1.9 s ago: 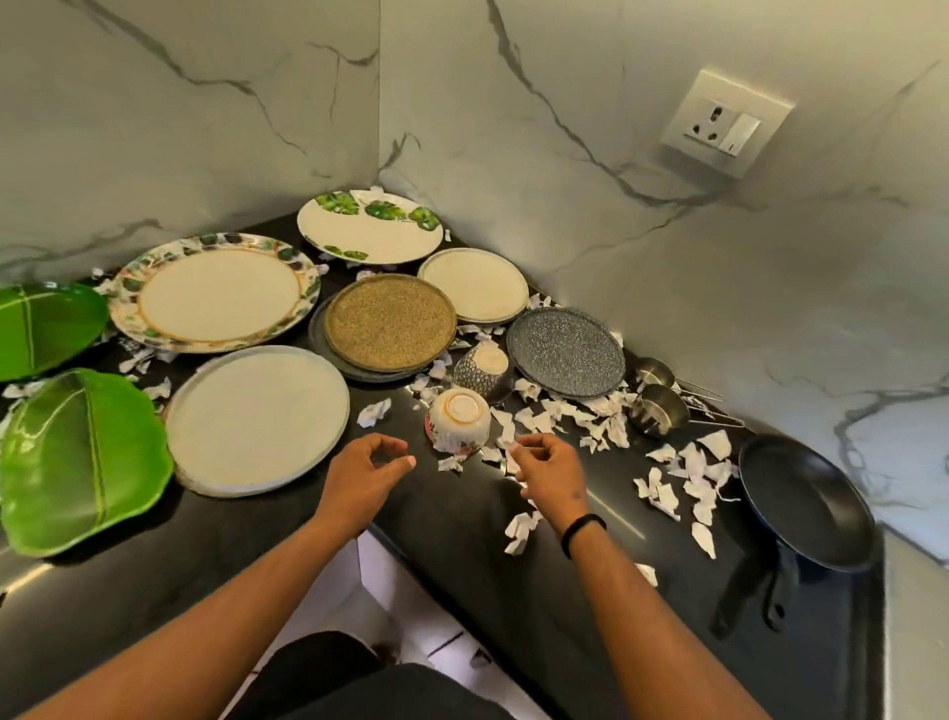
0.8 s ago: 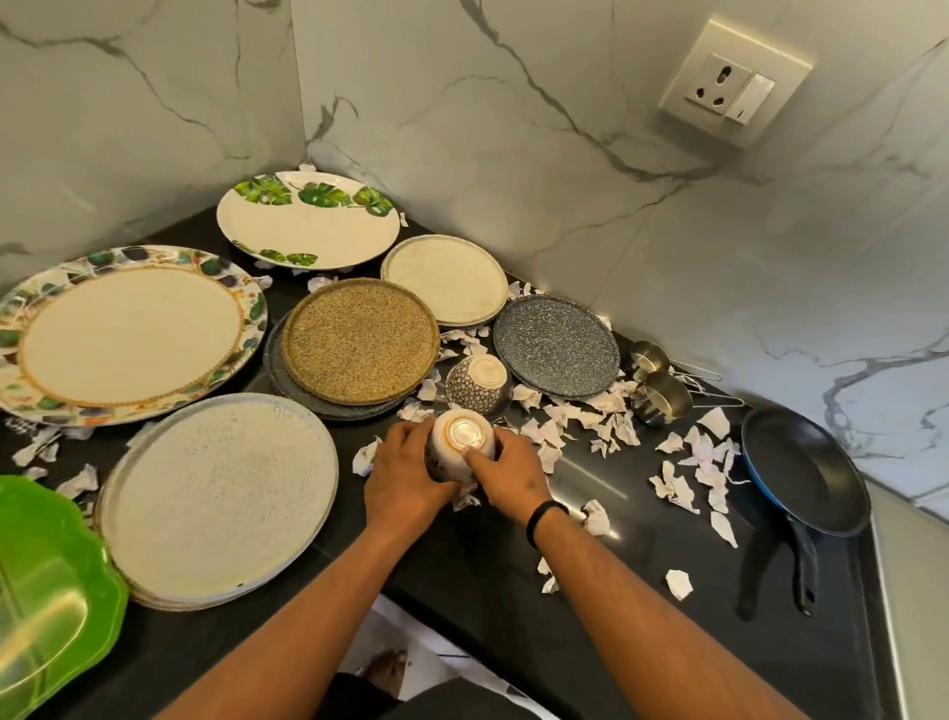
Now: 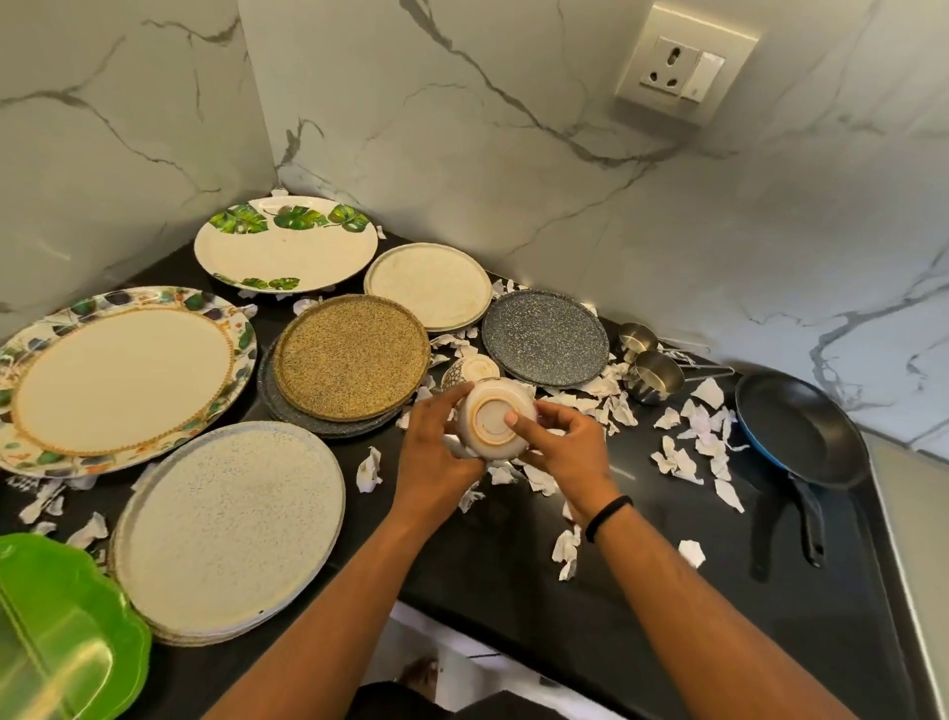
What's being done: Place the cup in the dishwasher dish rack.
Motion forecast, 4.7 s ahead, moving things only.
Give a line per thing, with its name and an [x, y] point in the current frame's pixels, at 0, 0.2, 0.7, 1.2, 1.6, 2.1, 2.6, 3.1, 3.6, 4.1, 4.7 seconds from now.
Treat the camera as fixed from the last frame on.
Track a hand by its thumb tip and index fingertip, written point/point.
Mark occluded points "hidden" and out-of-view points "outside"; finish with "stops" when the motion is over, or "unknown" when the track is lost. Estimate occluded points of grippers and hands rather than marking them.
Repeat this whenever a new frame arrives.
white bowl with red floral print: [495, 417] [582, 434] outside outside outside outside outside outside outside outside hidden
left hand: [487, 461]/[470, 388] [577, 480]/[565, 398] outside/[938, 642] outside outside outside outside outside outside outside [538, 459]/[543, 461]
right hand: [504, 418]/[524, 408] [604, 435]/[611, 423] outside outside outside outside outside outside outside outside [746, 498]/[734, 505]

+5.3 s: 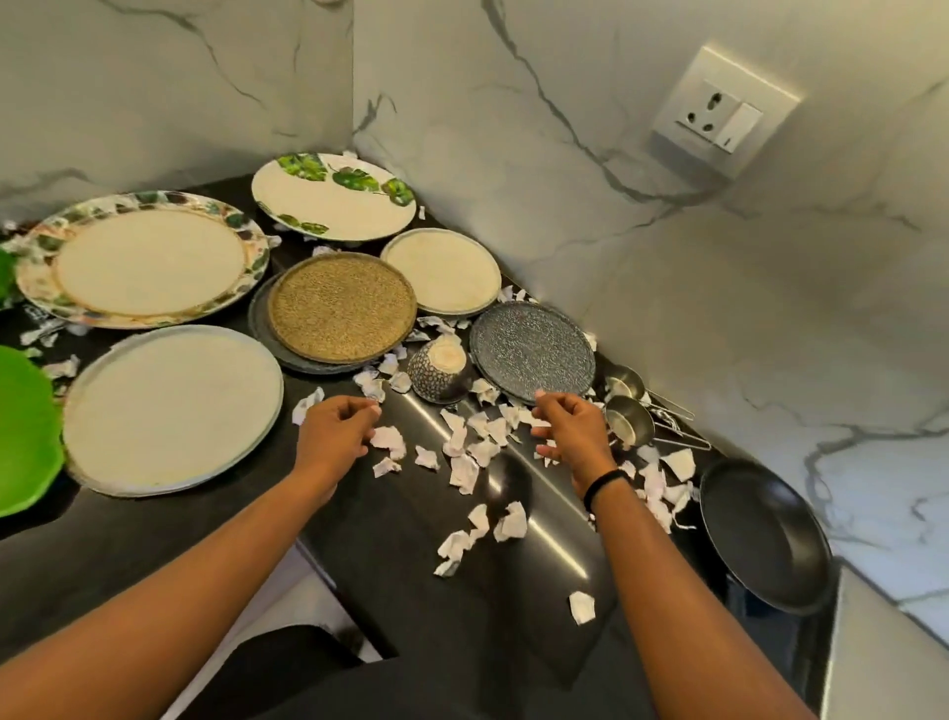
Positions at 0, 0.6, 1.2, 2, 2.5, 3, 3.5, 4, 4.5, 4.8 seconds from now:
grey dotted ceramic cup: [440, 368] [446, 362] [455, 354] [617, 499] outside outside outside outside outside outside
left hand: [376, 406]/[378, 407] [451, 393]/[440, 327] [460, 383]/[449, 322] [616, 533]/[608, 455] outside outside outside outside outside outside
right hand: [537, 390]/[536, 398] [460, 350]/[468, 350] [471, 343]/[474, 348] [656, 479]/[643, 480] outside outside outside outside outside outside

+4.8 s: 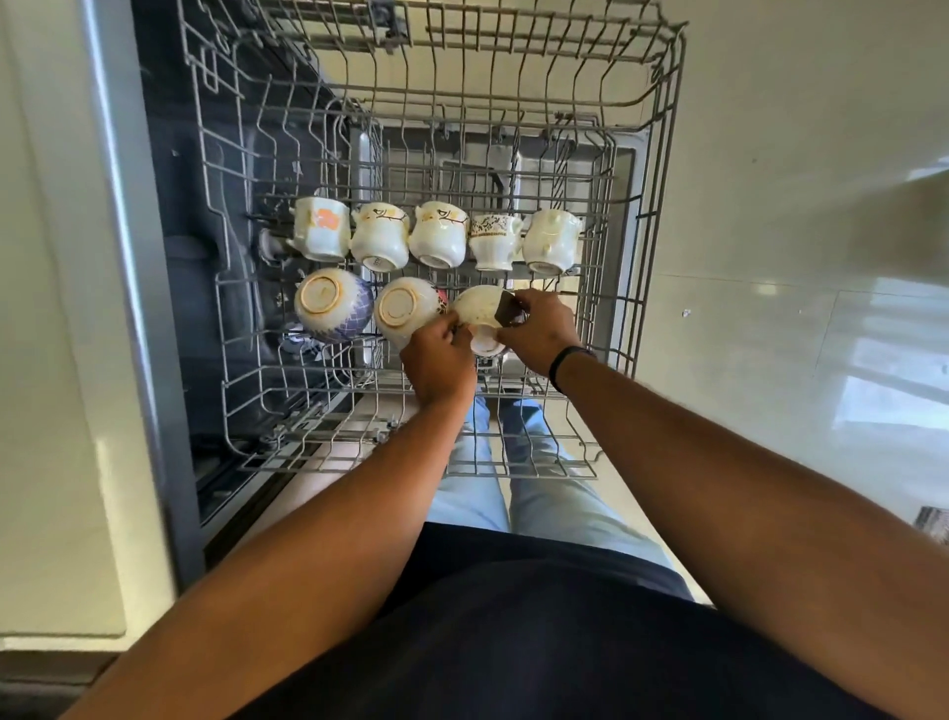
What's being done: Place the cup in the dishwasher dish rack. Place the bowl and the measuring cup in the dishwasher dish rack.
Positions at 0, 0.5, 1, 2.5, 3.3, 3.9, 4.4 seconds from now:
grey dotted ceramic cup: [483, 316] [483, 315] [482, 315] [491, 305] [488, 320] [486, 342] [486, 342]
left hand: [469, 325]/[454, 310] [467, 321]/[457, 310] [467, 312]/[459, 305] [502, 331]/[477, 287] [501, 356]/[470, 305] [141, 500]/[116, 495] outside
right hand: [499, 334]/[504, 314] [489, 330]/[502, 301] [491, 318]/[500, 298] [495, 325]/[508, 299] [517, 310]/[536, 282] [521, 74]/[512, 139] unknown

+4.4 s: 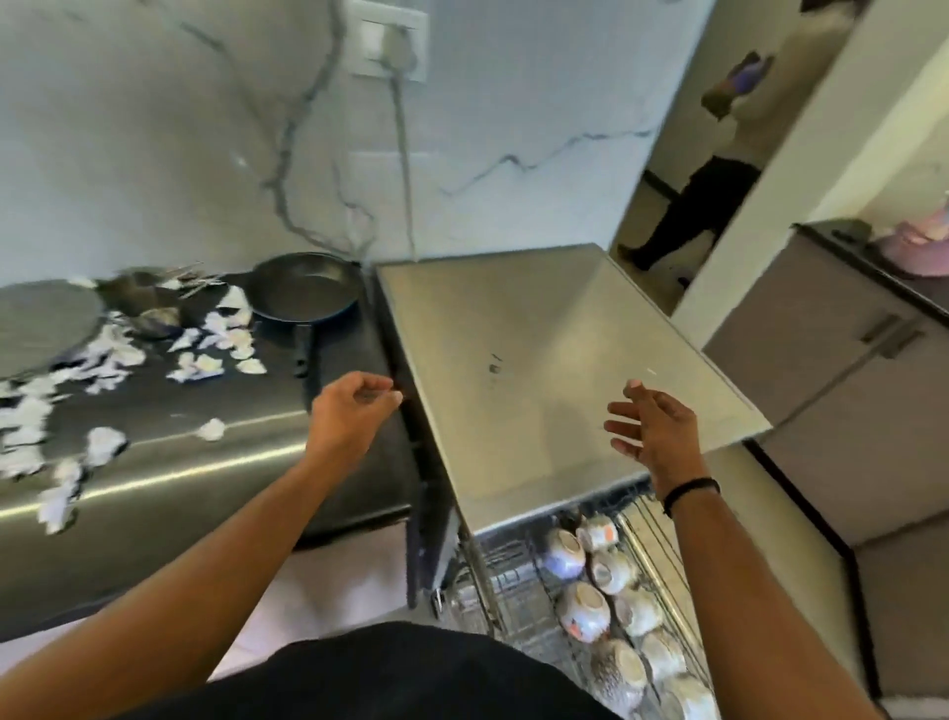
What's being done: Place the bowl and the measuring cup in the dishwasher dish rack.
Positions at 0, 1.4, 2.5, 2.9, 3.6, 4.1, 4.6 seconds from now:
larger steel measuring cup: [156, 312] [156, 312] [163, 308] [161, 309] [243, 311] [462, 413] [636, 600]
left hand: [398, 392]/[391, 387] [90, 385]/[83, 385] [170, 318]/[122, 302] [167, 323]/[151, 315] [245, 341]/[220, 331] [443, 445]/[448, 401] [613, 647]/[646, 554]
right hand: [629, 382]/[618, 397] [170, 301]/[180, 312] [188, 292]/[195, 286] [173, 315]/[172, 316] [300, 266]/[313, 264] [556, 421]/[544, 416] [763, 670]/[744, 655]

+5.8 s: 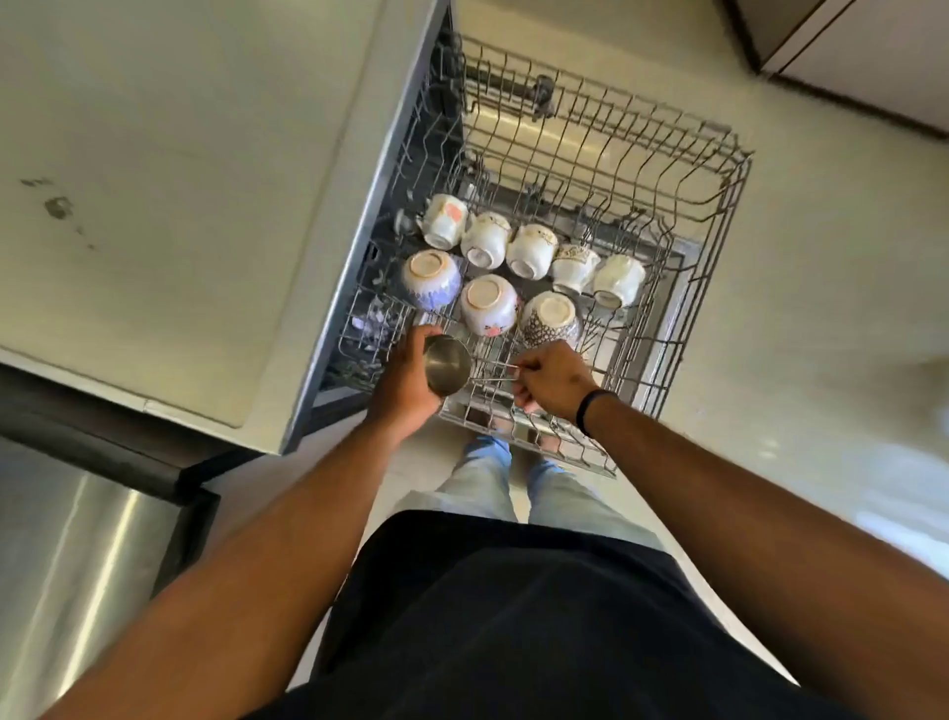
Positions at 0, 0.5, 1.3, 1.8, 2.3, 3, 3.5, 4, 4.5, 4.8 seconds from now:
left hand: [442, 399]/[436, 332] [433, 366]/[430, 324] [420, 355]/[413, 325] [441, 373]/[425, 334] [472, 386]/[435, 341] [236, 531]/[140, 510] outside outside outside outside
right hand: [532, 380]/[516, 377] [508, 389]/[492, 382] [491, 387]/[491, 376] [520, 376]/[522, 372] [556, 382]/[557, 378] [273, 380]/[280, 383] outside outside outside outside

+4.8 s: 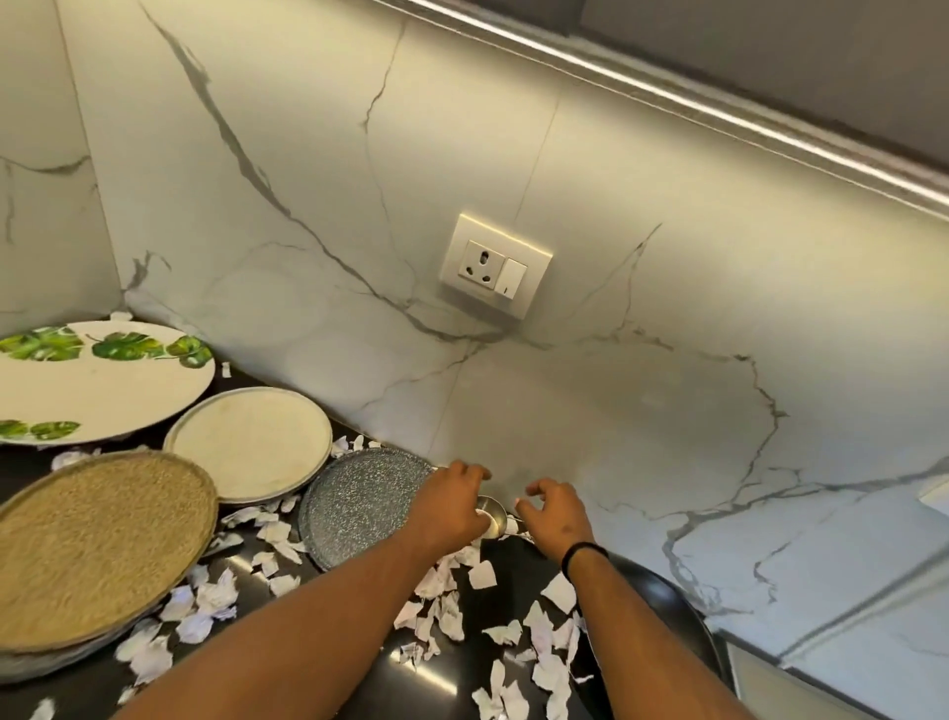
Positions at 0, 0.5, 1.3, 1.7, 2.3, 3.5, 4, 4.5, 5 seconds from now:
smaller steel measuring cup: [489, 518] [492, 520] [481, 453] [517, 490] outside outside outside outside hidden
left hand: [484, 517]/[487, 473] [497, 532]/[488, 474] [494, 489]/[482, 422] [525, 536]/[521, 465] outside unknown
right hand: [516, 501]/[525, 490] [529, 527]/[516, 504] [549, 477]/[529, 466] [610, 543]/[580, 528] outside unknown

